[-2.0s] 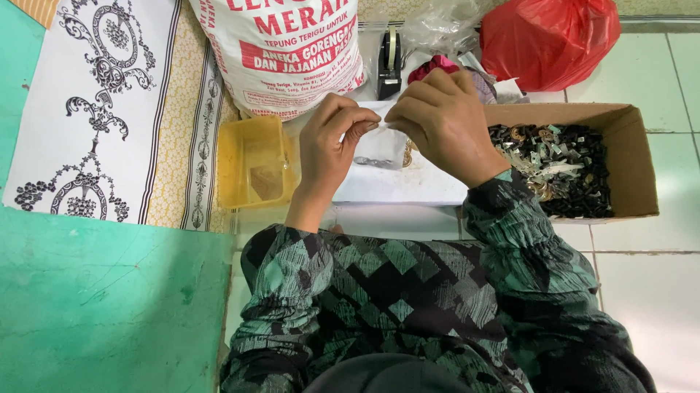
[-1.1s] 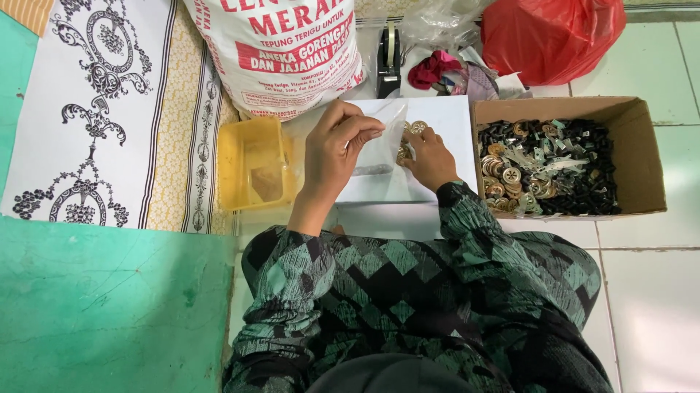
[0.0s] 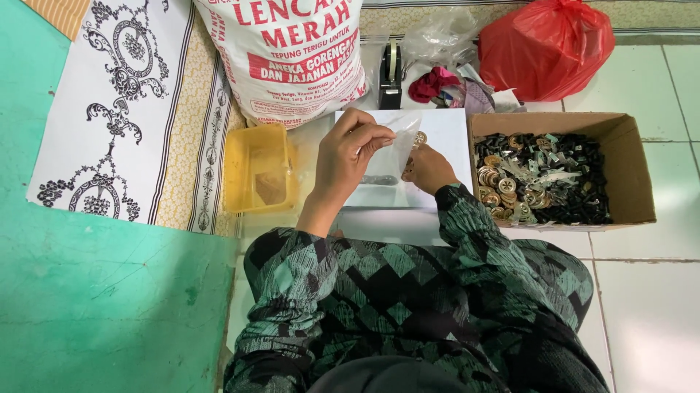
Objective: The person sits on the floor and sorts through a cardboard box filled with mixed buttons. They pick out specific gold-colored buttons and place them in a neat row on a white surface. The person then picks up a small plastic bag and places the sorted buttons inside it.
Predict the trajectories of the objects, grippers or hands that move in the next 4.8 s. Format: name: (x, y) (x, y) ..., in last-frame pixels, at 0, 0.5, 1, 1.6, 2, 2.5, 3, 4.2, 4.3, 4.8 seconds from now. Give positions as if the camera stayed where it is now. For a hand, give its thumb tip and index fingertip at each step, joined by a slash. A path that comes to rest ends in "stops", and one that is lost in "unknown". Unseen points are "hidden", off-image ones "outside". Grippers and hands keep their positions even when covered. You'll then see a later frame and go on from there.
small clear plastic bag: (387, 155) (392, 157) (393, 159) (393, 155) (395, 145) (395, 143) (391, 141) (394, 150) (394, 151) (383, 156)
small bunch of gold buttons: (410, 164) (425, 152) (406, 124) hidden hidden hidden hidden hidden hidden hidden
pair of gold buttons: (414, 153) (414, 153) (414, 153) (414, 153) (414, 153) (420, 140) (419, 130) hidden (395, 136) hidden
right hand: (404, 177)/(408, 164) (415, 159)/(423, 148) (406, 120)/(405, 110) (409, 127)/(421, 123) (425, 128)/(426, 114) (415, 160)/(419, 144) (419, 149)/(423, 131) (405, 114)/(414, 93) (410, 117)/(409, 102) (396, 130)/(408, 120)

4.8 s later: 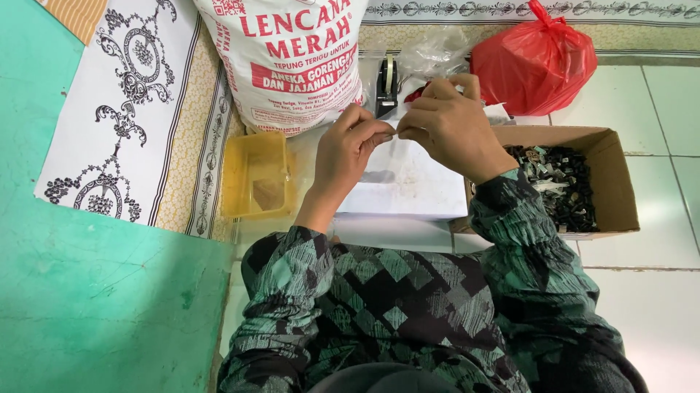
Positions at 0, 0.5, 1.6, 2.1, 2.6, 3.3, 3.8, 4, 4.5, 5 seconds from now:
small clear plastic bag: (383, 159) (389, 158) (399, 162) (398, 170) (393, 171) (391, 170) (391, 165) (389, 163) (388, 162) (393, 165)
left hand: (389, 128)/(394, 132) (383, 139)/(388, 146) (400, 142)/(401, 144) (404, 146)/(403, 148) (404, 145)/(401, 149) (395, 152)/(376, 112) (381, 159)/(379, 157) (379, 160)/(376, 155) (374, 153)/(371, 150) (376, 148)/(376, 147)
right hand: (396, 135)/(407, 126) (415, 137)/(410, 125) (430, 127)/(432, 118) (410, 138)/(412, 124) (405, 137)/(412, 133) (409, 151)/(416, 146) (409, 152)/(431, 101) (405, 163)/(421, 132) (403, 162)/(426, 120) (424, 146)/(424, 143)

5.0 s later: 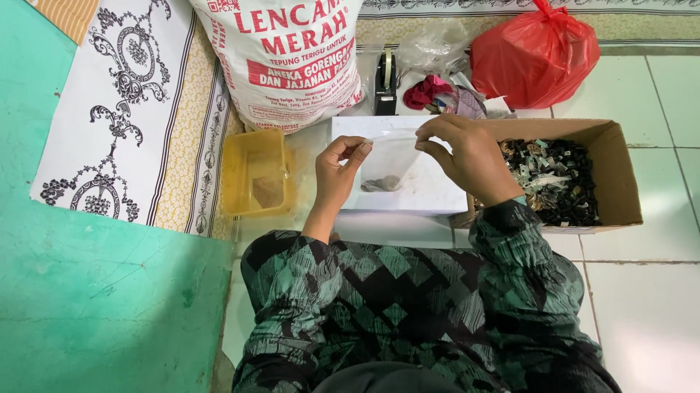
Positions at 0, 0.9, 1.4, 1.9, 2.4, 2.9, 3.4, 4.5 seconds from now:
small clear plastic bag: (386, 162) (398, 163) (393, 166) (390, 168) (389, 170) (389, 169) (387, 168) (396, 181)
left hand: (369, 145)/(369, 143) (396, 170)/(385, 143) (386, 153)/(389, 152) (375, 154)/(378, 148) (361, 147)/(367, 136) (377, 145)/(375, 145) (382, 157)/(372, 144) (389, 163)/(386, 156)
right hand: (416, 142)/(417, 139) (416, 161)/(416, 155) (414, 146)/(418, 141) (404, 149)/(404, 142) (407, 144)/(402, 140) (417, 135)/(405, 129) (401, 147)/(401, 144) (413, 164)/(416, 158)

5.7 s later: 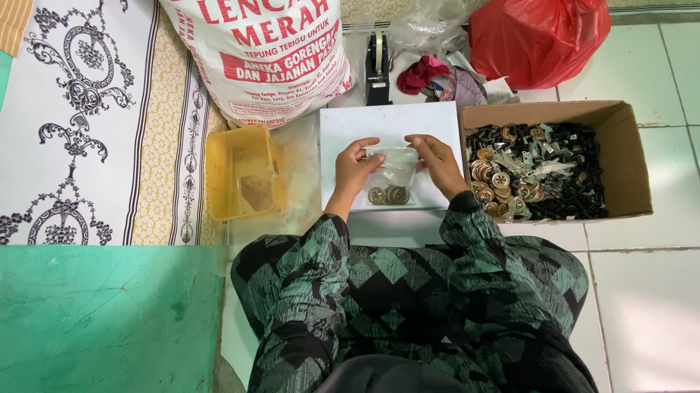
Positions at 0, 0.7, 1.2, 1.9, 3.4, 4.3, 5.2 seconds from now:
left hand: (382, 158)/(377, 140) (374, 164)/(376, 146) (386, 170)/(374, 149) (385, 170)/(379, 151) (383, 178)/(381, 159) (383, 170)/(383, 154) (383, 169)/(381, 153)
right hand: (418, 141)/(405, 139) (403, 166)/(401, 163) (409, 176)/(403, 172) (396, 170)/(401, 165) (402, 110)/(403, 106) (383, 74)/(388, 83) (383, 70)/(389, 77)

